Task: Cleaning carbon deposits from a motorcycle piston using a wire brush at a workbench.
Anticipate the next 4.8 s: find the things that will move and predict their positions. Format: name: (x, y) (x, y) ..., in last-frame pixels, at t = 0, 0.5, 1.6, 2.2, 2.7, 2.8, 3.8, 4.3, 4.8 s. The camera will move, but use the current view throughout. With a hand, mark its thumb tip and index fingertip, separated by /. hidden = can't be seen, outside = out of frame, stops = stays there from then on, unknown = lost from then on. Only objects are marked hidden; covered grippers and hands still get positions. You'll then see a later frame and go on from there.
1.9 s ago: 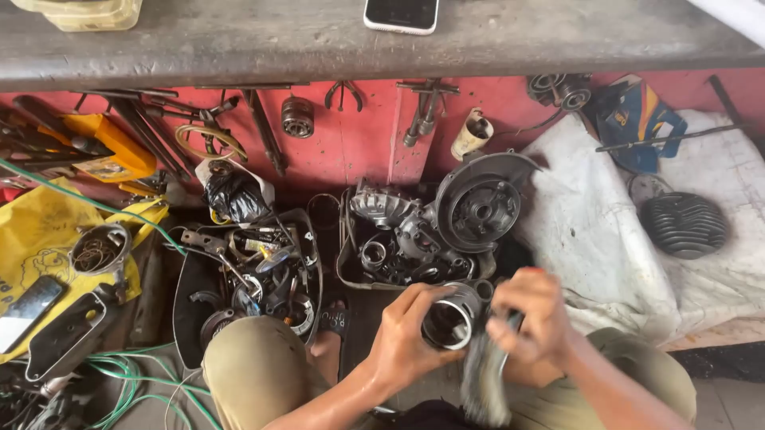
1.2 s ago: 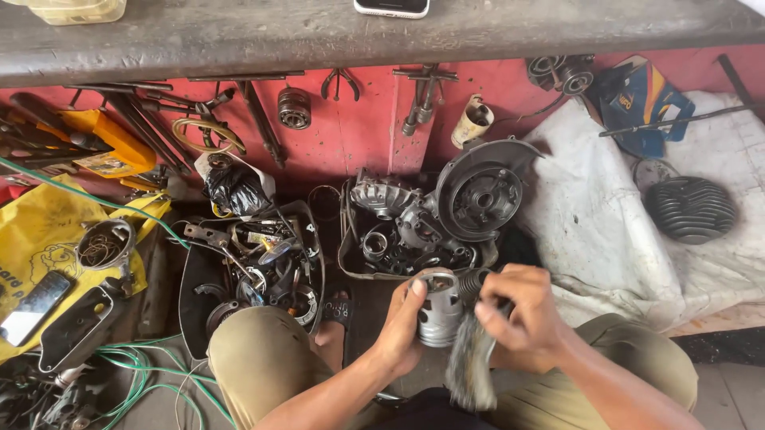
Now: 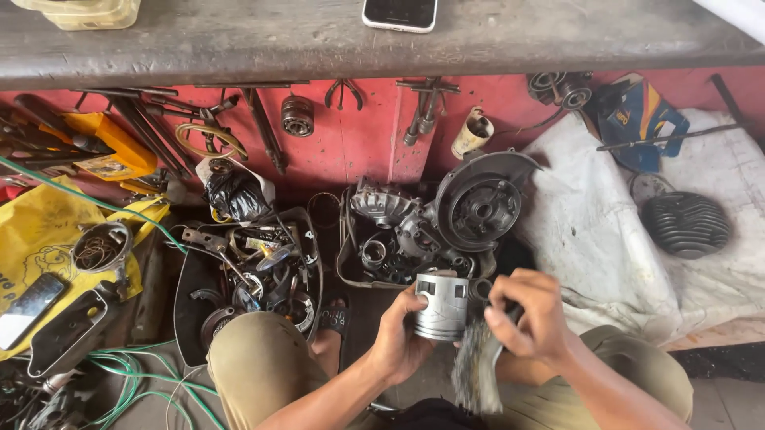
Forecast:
wire brush with red-tipped handle: (490, 338) (496, 302) (497, 312) (507, 306) (479, 339) (500, 298) (487, 313) (503, 306) (501, 346)
left hand: (427, 299)/(454, 279) (440, 301)/(456, 276) (441, 292)/(448, 263) (444, 294)/(451, 270) (449, 288)/(448, 284) (454, 288)/(457, 283) (451, 281)/(455, 289) stops
right hand: (491, 310)/(496, 319) (501, 273)/(505, 289) (501, 281)/(513, 291) (513, 280)/(525, 284) (465, 323)/(499, 320) (494, 277)/(529, 285) (487, 290)/(506, 298) (490, 292)/(515, 295) (493, 320)/(515, 316)

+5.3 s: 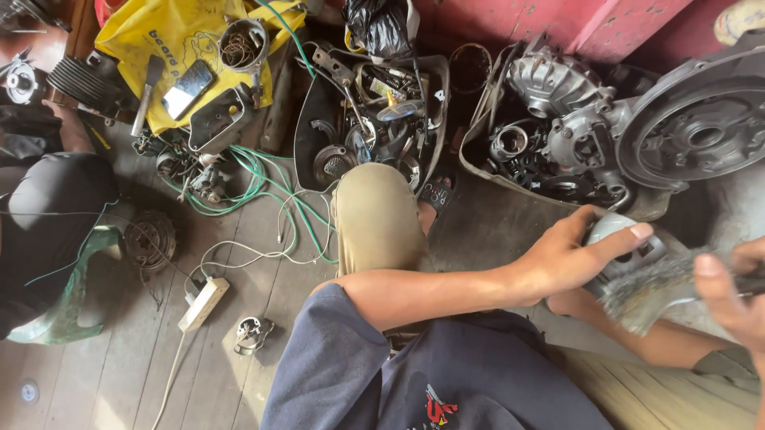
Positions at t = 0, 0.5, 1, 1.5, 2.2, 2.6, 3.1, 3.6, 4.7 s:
silver motorcycle piston: (626, 252) (621, 245) (618, 250) (614, 254) (570, 279) (556, 293) (559, 294) (564, 282) (564, 271)
wire brush with red-tipped handle: (636, 310) (633, 305) (657, 299) (667, 294) (597, 317) (575, 322) (587, 318) (620, 294) (609, 282)
left hand: (644, 226)/(621, 233) (643, 217)/(619, 225) (639, 219)/(621, 232) (633, 223)/(615, 241) (597, 256)/(579, 274) (576, 268)/(562, 288) (575, 270)/(559, 287) (576, 261)/(568, 281) (568, 249)/(569, 265)

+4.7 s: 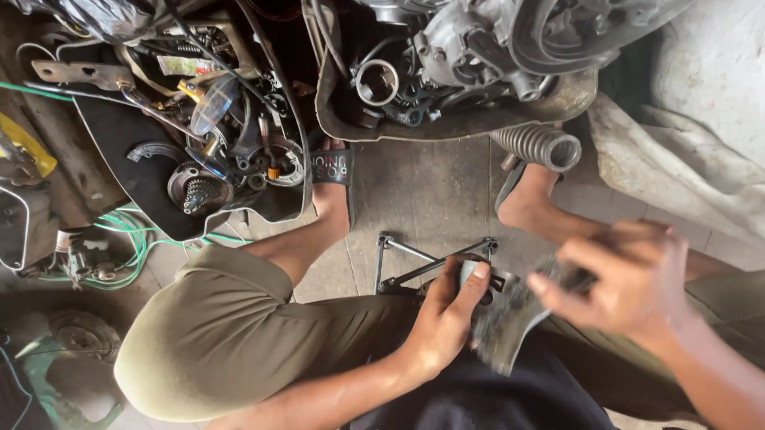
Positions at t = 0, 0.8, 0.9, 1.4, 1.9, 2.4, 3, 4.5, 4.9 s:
silver motorcycle piston: (484, 290) (485, 302) (483, 306) (477, 318) (489, 325) (486, 311) (498, 326) (486, 324) (491, 334)
wire brush with red-tipped handle: (534, 303) (517, 376) (533, 357) outside (555, 386) (556, 362) (555, 345) (527, 381) (532, 390)
left hand: (480, 266)/(490, 267) (482, 267)/(492, 286) (475, 267)/(492, 285) (478, 282)/(491, 282) (506, 294)/(511, 302) (504, 290)/(480, 277) (505, 294)/(507, 301) (500, 299)/(485, 280) (500, 308)/(500, 297)
right hand: (522, 283)/(564, 283) (501, 363)/(547, 339) (517, 350)/(560, 325) (504, 419)/(540, 390) (566, 375)/(593, 351) (562, 358)/(593, 340) (565, 341)/(594, 327) (544, 359)/(574, 342) (542, 370)/(584, 356)

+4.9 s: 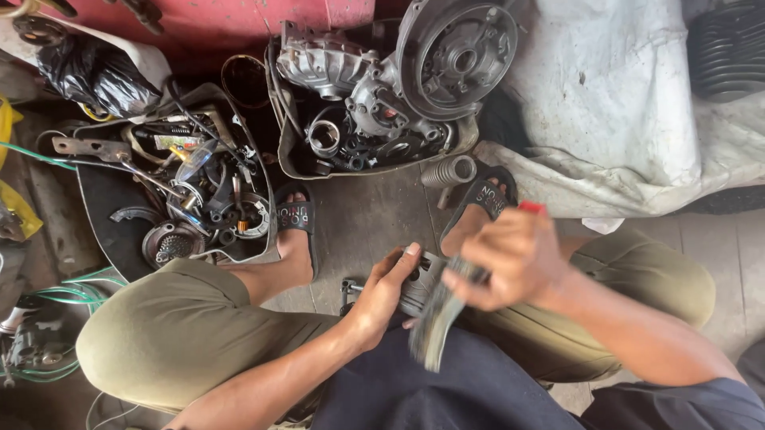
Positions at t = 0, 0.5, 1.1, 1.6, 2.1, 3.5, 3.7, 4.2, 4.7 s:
silver motorcycle piston: (422, 282) (419, 277) (429, 271) (427, 260) (428, 256) (419, 254) (415, 262) (422, 260) (417, 254)
wire brush with red-tipped handle: (452, 301) (451, 305) (456, 295) (470, 282) (481, 251) (458, 294) (457, 293) (475, 252) (459, 281)
left hand: (418, 245)/(428, 259) (413, 238)/(422, 262) (425, 229)/(428, 250) (419, 223)/(424, 244) (419, 219)/(428, 238) (407, 219)/(417, 229) (406, 227)/(415, 244) (410, 221)/(413, 251) (405, 220)/(412, 245)
right hand: (451, 274)/(485, 268) (442, 276)/(483, 270) (444, 273)/(484, 255) (463, 256)/(496, 247) (475, 240)/(502, 234) (460, 257)/(486, 252) (459, 251)/(484, 248) (473, 238)/(495, 234) (454, 256)/(483, 245)

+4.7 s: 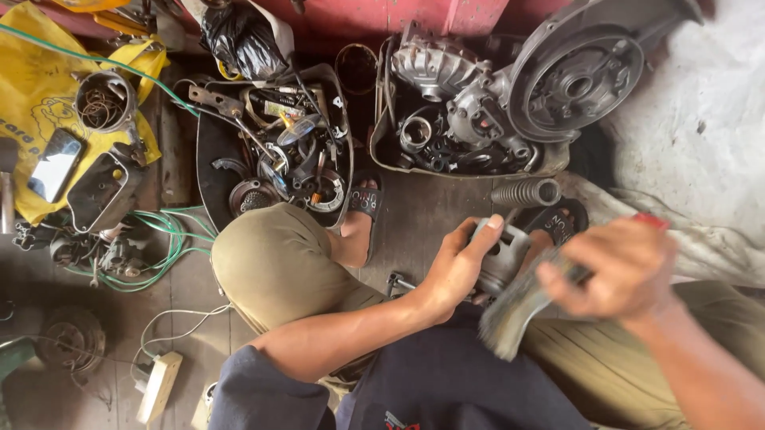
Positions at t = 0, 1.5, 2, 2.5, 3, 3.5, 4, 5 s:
wire brush with red-tipped handle: (540, 290) (548, 268) (530, 306) (562, 255) (549, 281) (539, 295) (570, 252) (558, 265)
right hand: (544, 264)/(571, 263) (557, 248)/(581, 254) (539, 273)/(568, 274) (576, 239)/(595, 240) (547, 256)/(577, 259) (551, 256)/(578, 259) (574, 240)/(590, 242) (570, 245)/(584, 248)

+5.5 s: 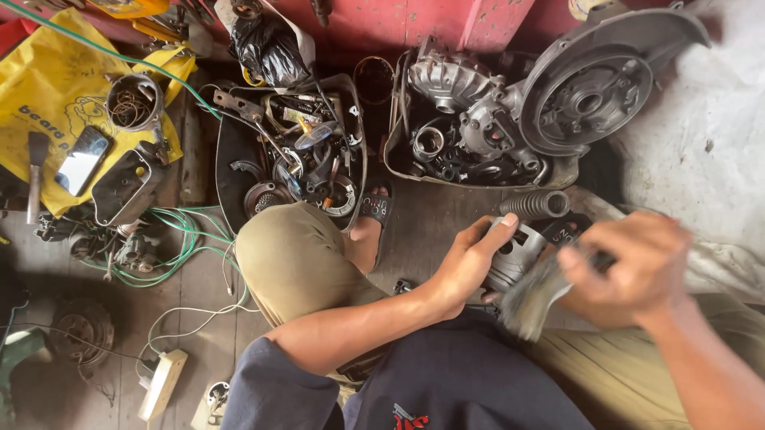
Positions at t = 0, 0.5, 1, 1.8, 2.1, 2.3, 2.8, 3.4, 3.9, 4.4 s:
wire brush with red-tipped handle: (559, 277) (540, 309) (573, 263) (539, 298) (535, 303) (566, 265) (546, 294) (537, 299) (563, 273) (556, 277)
right hand: (568, 255)/(588, 263) (549, 269)/(572, 269) (582, 248)/(596, 251) (547, 269)/(579, 272) (544, 270)/(576, 272) (574, 245)/(594, 252) (547, 274)/(578, 269) (541, 277)/(573, 270) (566, 254)/(592, 255) (552, 260)/(590, 268)

